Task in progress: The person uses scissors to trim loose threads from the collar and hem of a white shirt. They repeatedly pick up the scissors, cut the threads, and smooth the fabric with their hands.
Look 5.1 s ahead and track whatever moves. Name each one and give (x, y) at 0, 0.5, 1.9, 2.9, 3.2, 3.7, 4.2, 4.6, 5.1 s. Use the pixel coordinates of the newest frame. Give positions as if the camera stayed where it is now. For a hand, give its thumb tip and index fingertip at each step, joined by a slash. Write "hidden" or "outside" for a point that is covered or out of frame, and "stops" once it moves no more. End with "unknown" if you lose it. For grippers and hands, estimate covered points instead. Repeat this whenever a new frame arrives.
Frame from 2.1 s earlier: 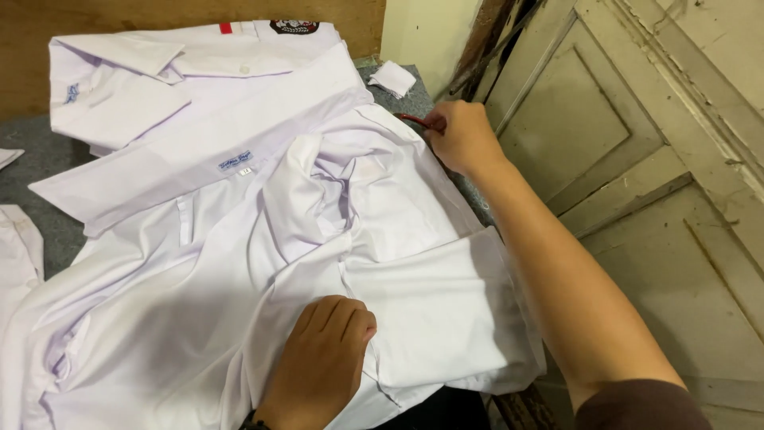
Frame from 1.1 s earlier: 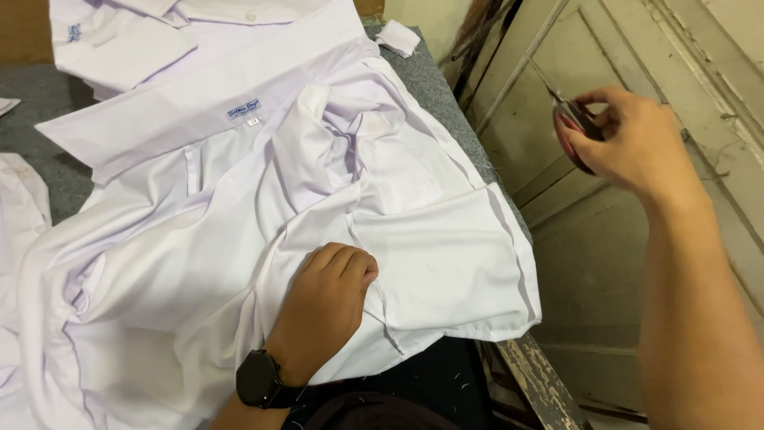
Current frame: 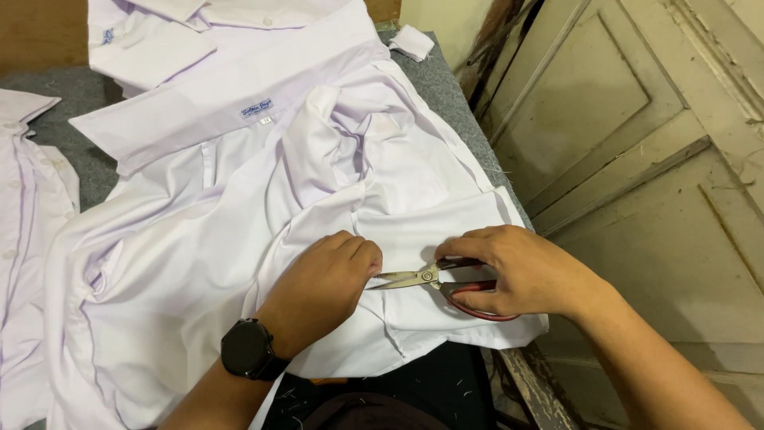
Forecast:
red-handled scissors: (444, 279) (427, 279) (514, 203) (414, 94) (426, 100) stops
unbuttoned white shirt with blue label: (282, 225) (280, 224) (276, 223) (276, 223) (276, 223) (276, 223) (282, 205) (325, 219) (268, 210)
left hand: (373, 266)/(367, 268) (355, 265)/(364, 278) (353, 238)/(344, 262) (382, 214)/(399, 229) (410, 228)/(424, 248) (435, 307)/(430, 294) (452, 166)/(450, 116) (433, 112)/(424, 110) (427, 199)/(439, 159)
right hand: (454, 298)/(437, 259) (439, 296)/(416, 259) (521, 220)/(513, 190) (433, 102)/(421, 83) (416, 234)/(410, 229) (585, 216)/(586, 240) (519, 291)/(508, 293) (527, 305)/(514, 304) (527, 297)/(513, 300)

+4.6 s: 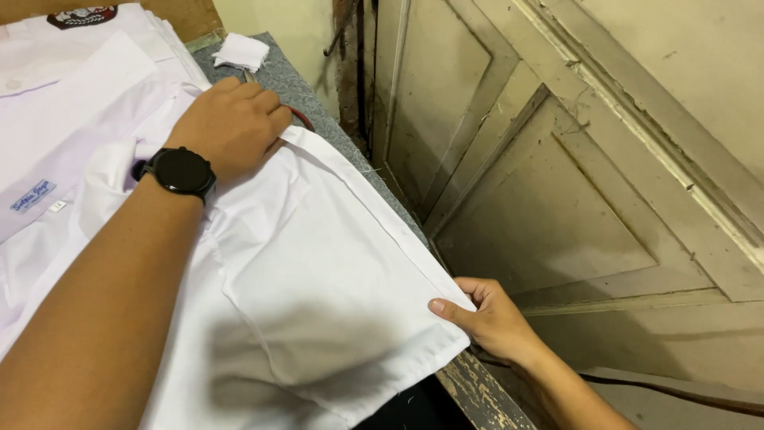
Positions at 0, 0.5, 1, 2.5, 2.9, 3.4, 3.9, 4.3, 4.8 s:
unbuttoned white shirt with blue label: (191, 287) (106, 308) (125, 331) (152, 340) (156, 300) (99, 321) stops
left hand: (281, 130)/(272, 130) (274, 245)/(270, 199) outside outside outside (178, 415)/(96, 362) (198, 421)/(100, 360) (193, 427)/(96, 365) outside/(89, 380)
right hand: (432, 304)/(425, 304) (434, 293)/(426, 297) (434, 304)/(425, 302) (373, 157)/(404, 173) (358, 132)/(376, 114) (226, 352)/(210, 327) (206, 347)/(202, 341) (326, 231)/(339, 234) (420, 191)/(439, 153)

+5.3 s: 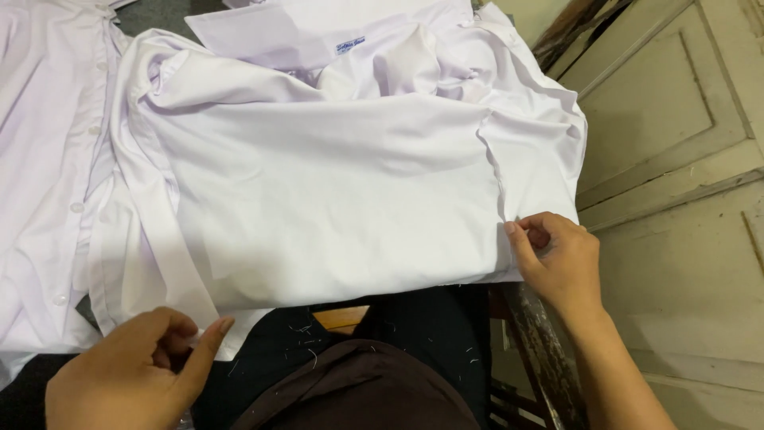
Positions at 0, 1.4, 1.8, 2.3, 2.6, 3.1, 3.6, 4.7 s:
unbuttoned white shirt with blue label: (349, 155) (351, 161) (355, 159) (353, 142) (346, 141) (339, 139) (339, 139) (354, 143)
left hand: (226, 324)/(193, 349) (216, 261)/(161, 249) (191, 214)/(169, 245) (137, 143)/(102, 156) (314, 208)/(316, 195) (455, 268)/(463, 209) (456, 271)/(464, 211) (493, 249)/(492, 248)
right hand: (511, 228)/(519, 236) (540, 215)/(546, 231) (519, 206)/(532, 224) (514, 164)/(533, 193) (508, 170)/(524, 165) (475, 262)/(471, 240) (486, 247)/(487, 251) (502, 219)/(507, 217)

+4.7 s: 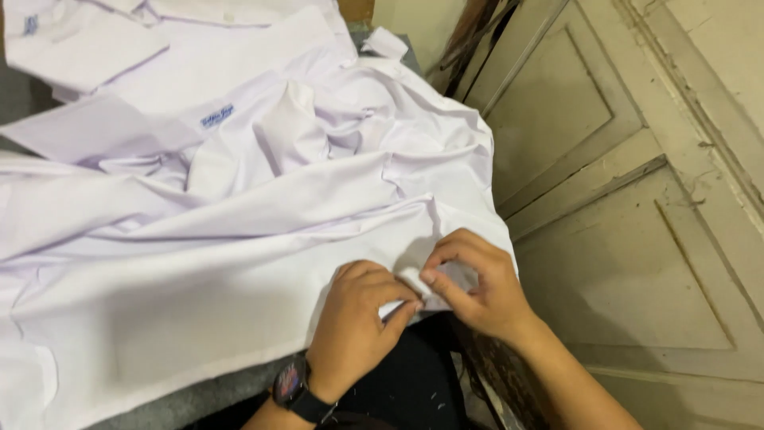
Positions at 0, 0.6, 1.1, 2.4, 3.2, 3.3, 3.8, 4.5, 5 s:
red-handled scissors: hidden (407, 94) (396, 94) (497, 330) (461, 322) (460, 322) (461, 321) (458, 318) (475, 319)
unbuttoned white shirt with blue label: (245, 227) (250, 209) (243, 212) (247, 221) (246, 216) (247, 217) (249, 215) (247, 212) (244, 220)
left hand: (421, 304)/(421, 302) (415, 295)/(407, 302) (416, 291)/(415, 292) (418, 298)/(406, 307) (424, 293)/(407, 301) (426, 293)/(409, 301) (427, 292)/(413, 299) (422, 288)/(413, 295) (411, 269)/(406, 276)
right hand: (422, 275)/(427, 270) (379, 155)/(398, 178) (393, 121)/(415, 113) (501, 351)/(481, 304) (456, 346)/(454, 301) (454, 345)/(452, 301) (448, 346)/(454, 304) (446, 345)/(451, 299) (464, 347)/(466, 298)

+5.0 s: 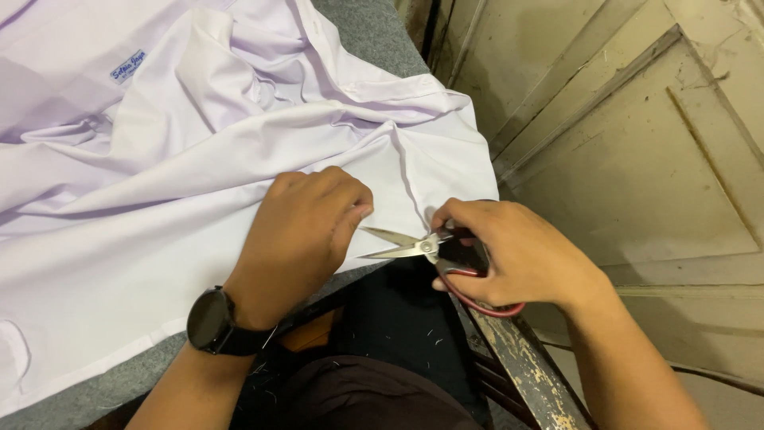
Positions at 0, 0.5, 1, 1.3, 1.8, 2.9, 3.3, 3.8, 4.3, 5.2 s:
red-handled scissors: (443, 254) (602, 189) (471, 225) (467, 228) (469, 229) (365, 21) (332, 36) stops
left hand: (363, 208)/(362, 217) (501, 309)/(584, 261) (333, 274)/(347, 266) (315, 280)/(336, 280) (384, 330)/(392, 329) (129, 371)/(105, 372) (160, 334)/(129, 322) (92, 377)/(109, 341) (61, 425)/(58, 406) (98, 382)/(64, 355)
right hand: (436, 285)/(436, 234) (567, 212)/(603, 151) (454, 256)/(465, 210) (451, 261)/(462, 216) (452, 262)/(463, 216) (359, 19)/(350, 1) (271, 319)/(259, 271) (311, 277)/(285, 273) (288, 329)/(273, 300) (144, 363)/(143, 366)

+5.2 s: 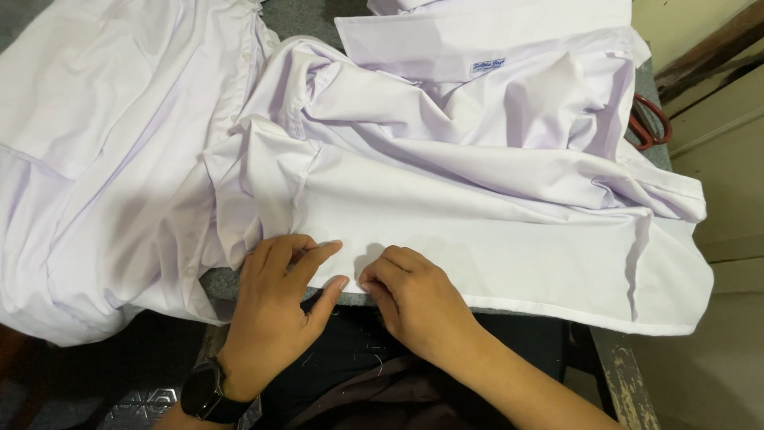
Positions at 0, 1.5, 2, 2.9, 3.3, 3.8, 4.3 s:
left hand: (341, 279)/(336, 246) (284, 243)/(263, 277) (296, 250)/(272, 214) (302, 255)/(278, 219) (277, 260)/(274, 221) (264, 270)/(269, 290) (270, 277)/(264, 248)
right hand: (370, 284)/(366, 285) (321, 277)/(310, 247) (304, 259)/(317, 252) (325, 242)/(321, 245) (349, 256)/(351, 276) (296, 292)/(296, 279) (289, 275)/(280, 262)

